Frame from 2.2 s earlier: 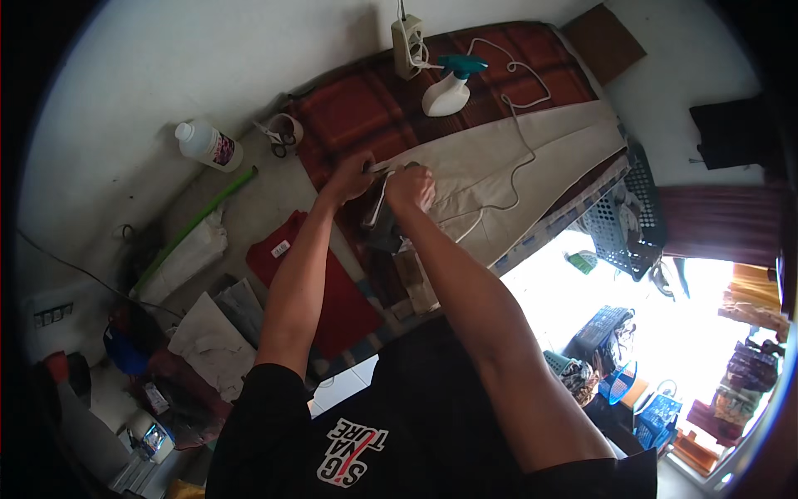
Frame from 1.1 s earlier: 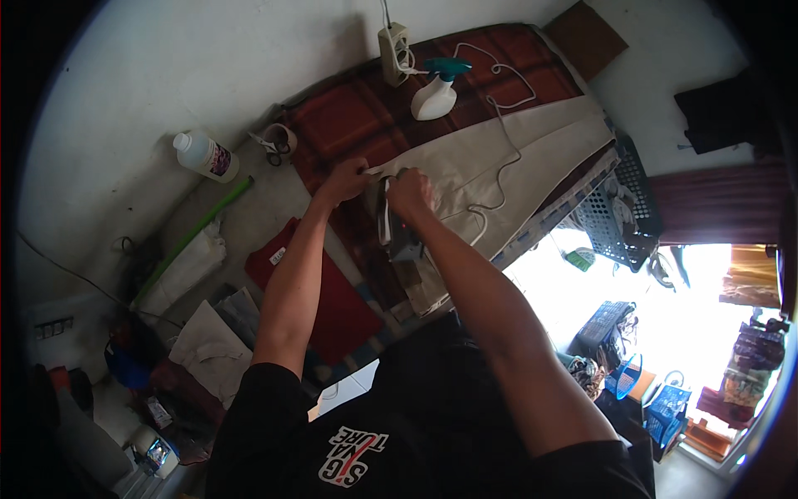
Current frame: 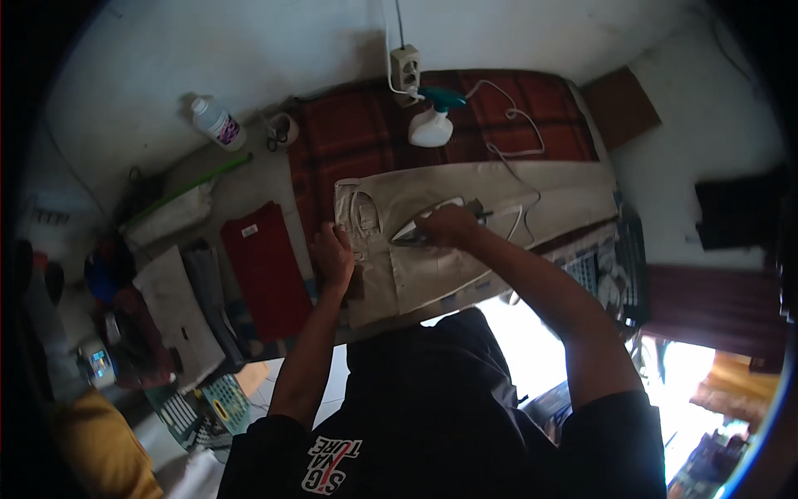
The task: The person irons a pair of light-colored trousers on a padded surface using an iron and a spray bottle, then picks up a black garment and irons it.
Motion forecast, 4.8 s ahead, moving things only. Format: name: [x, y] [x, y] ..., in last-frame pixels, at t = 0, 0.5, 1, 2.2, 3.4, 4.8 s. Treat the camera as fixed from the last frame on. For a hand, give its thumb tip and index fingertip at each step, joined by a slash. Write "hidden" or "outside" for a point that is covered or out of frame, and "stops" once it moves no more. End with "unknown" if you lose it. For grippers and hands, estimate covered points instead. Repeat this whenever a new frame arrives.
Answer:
gray and silver electric iron: [436, 225] [428, 221] [443, 219] [421, 262] [439, 234] [555, 125]
beige trousers: [468, 222] [467, 215] [453, 224] [441, 239] [439, 238] [499, 211]
left hand: [340, 229]/[331, 226] [325, 234]/[320, 238] [349, 253]/[333, 247] [370, 315]/[357, 302] [391, 317]/[388, 321] [473, 253]/[451, 232]
right hand: [422, 241]/[424, 226] [409, 235]/[406, 232] [431, 238]/[430, 224] [418, 283]/[416, 280] [430, 255]/[427, 240] [556, 152]/[569, 136]

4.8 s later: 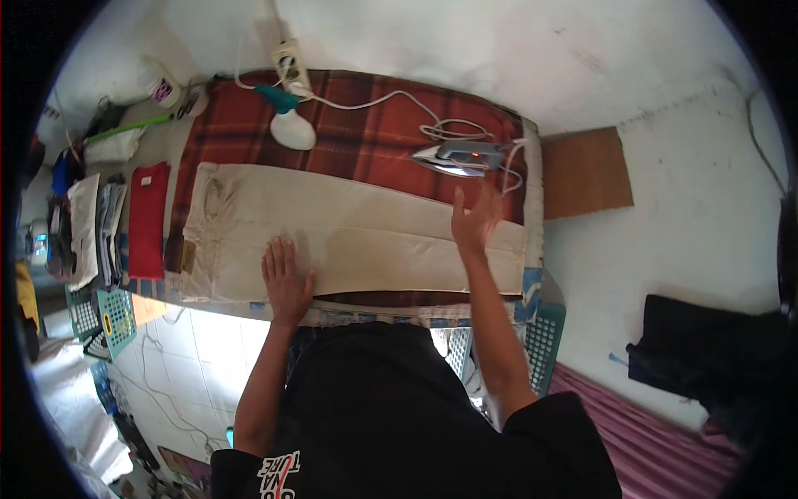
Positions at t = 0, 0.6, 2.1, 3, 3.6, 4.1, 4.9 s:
gray and silver electric iron: [459, 157] [459, 157] [459, 157] [449, 159] [306, 205] [300, 232] [274, 276]
beige trousers: [355, 237] [340, 226] [344, 234] [334, 239] stops
left hand: [308, 270]/[288, 241] [321, 269]/[297, 238] [200, 235]/[195, 220] [377, 248]/[358, 213] [304, 277]/[278, 249] [228, 260]/[203, 249] [195, 261]/[190, 252]
right hand: [458, 192]/[484, 177] [520, 275]/[532, 275] [349, 261]/[364, 256] [440, 162]/[451, 143] [301, 209]/[312, 187] [298, 236]/[308, 211] [269, 302]/[271, 279]

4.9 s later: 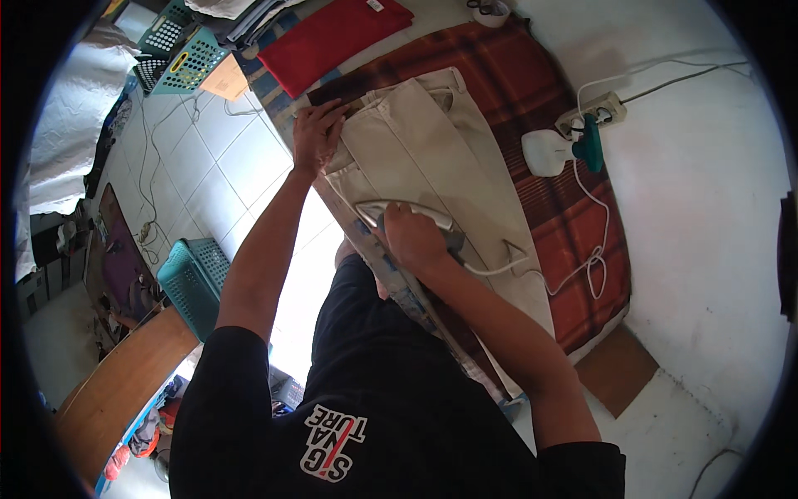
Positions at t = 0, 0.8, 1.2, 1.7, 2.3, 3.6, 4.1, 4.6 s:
gray and silver electric iron: [409, 226] [454, 295] [527, 309] [523, 338] [545, 362] [600, 307] stops
beige trousers: [430, 200] [430, 200] [430, 200] [430, 200] [430, 200] [430, 200] [456, 218] [424, 175]
left hand: [343, 119]/[347, 107] [333, 113]/[337, 102] [434, 156]/[441, 127] [440, 157]/[446, 124] [443, 157]/[447, 123] [463, 314]/[487, 284] [458, 321]/[470, 311] [373, 95]/[386, 108]
right hand: [375, 234]/[396, 219] [420, 296]/[444, 290] [515, 301]/[532, 300] [504, 336]/[521, 332] [528, 358]/[543, 356] [510, 374]/[518, 388] [563, 377]/[579, 378] [326, 219]/[340, 177]

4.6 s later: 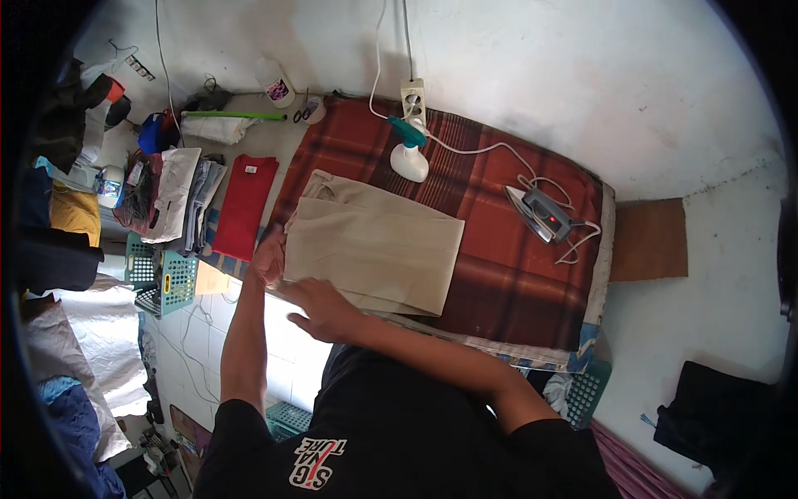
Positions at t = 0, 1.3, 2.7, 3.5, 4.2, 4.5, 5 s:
gray and silver electric iron: [540, 213] [451, 237] [334, 262] [336, 256] [396, 285] [408, 290] [454, 225]
beige trousers: [374, 247] [357, 251] stops
left hand: [279, 230]/[296, 230] [293, 235]/[285, 234] [294, 229]/[292, 236] [293, 233]/[291, 238] [290, 234]/[286, 237] [322, 241]/[305, 229] [344, 246]/[319, 227]
right hand: [289, 316]/[278, 289] [453, 241]/[472, 231] [339, 272]/[350, 257] [339, 267]/[349, 251] [397, 296]/[418, 287] [413, 292]/[435, 283] [453, 222]/[473, 215]

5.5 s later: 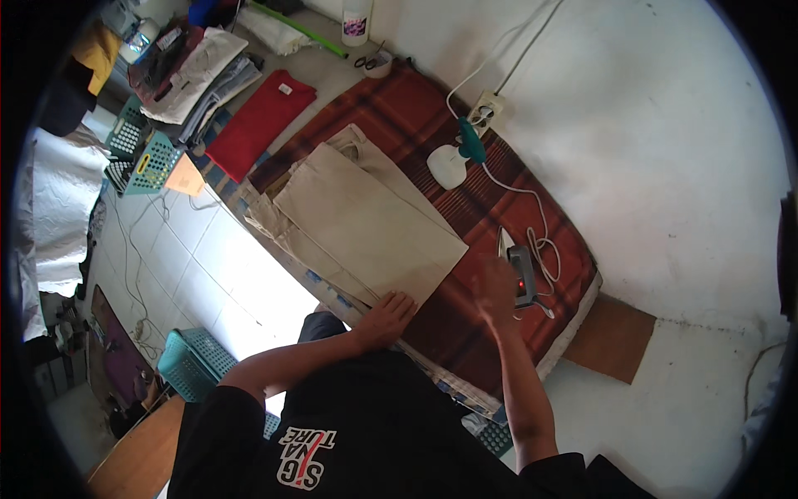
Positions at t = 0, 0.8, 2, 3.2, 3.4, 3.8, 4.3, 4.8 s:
beige trousers: [362, 225] [377, 218] [360, 228] [358, 223] [364, 235] [369, 223] stops
left hand: [405, 323]/[416, 304] [288, 224]/[293, 199] [301, 298]/[319, 290] [356, 257]/[364, 251] [334, 249]/[347, 257] [330, 196]/[327, 202] [307, 216]/[301, 222] [308, 214]/[303, 217]
right hand: [481, 276]/[490, 256] [462, 232]/[464, 203] [394, 306]/[389, 292] [362, 292]/[357, 272] [375, 268]/[373, 251] [395, 199]/[403, 189] [423, 266]/[421, 274] [431, 269]/[433, 278]

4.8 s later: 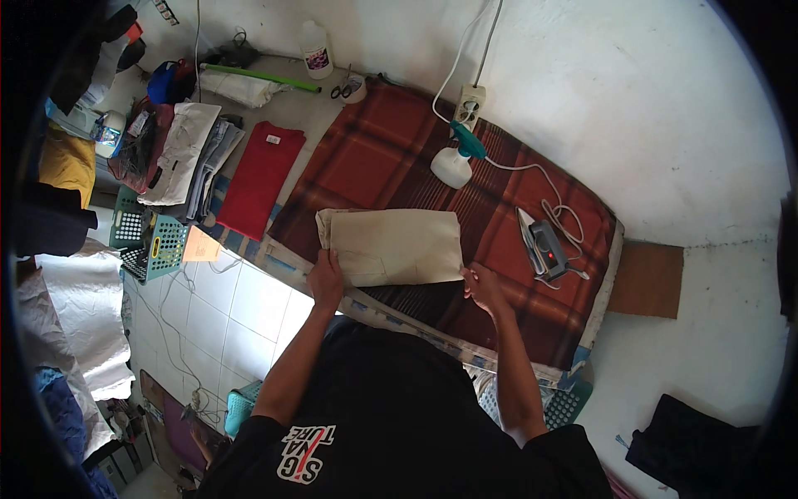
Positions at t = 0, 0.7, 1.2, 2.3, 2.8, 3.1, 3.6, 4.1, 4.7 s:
gray and silver electric iron: [542, 246] [542, 246] [471, 257] [452, 244] [452, 263] [444, 250] [403, 245] [368, 242] [373, 268]
left hand: [334, 251]/[329, 255] [380, 252]/[368, 219] [397, 246]/[398, 212] [400, 245]/[401, 211] [400, 243]/[401, 210] [379, 251]/[370, 223] [331, 273]/[323, 272] [332, 276]/[329, 280] [316, 285]/[319, 285]
right hand: [463, 267]/[467, 274] [473, 232]/[501, 215] [469, 243]/[488, 245] [450, 232]/[469, 241] [454, 248]/[473, 254] [445, 239]/[464, 241] [385, 249]/[398, 231] [345, 251]/[354, 234] [356, 284]/[361, 266]

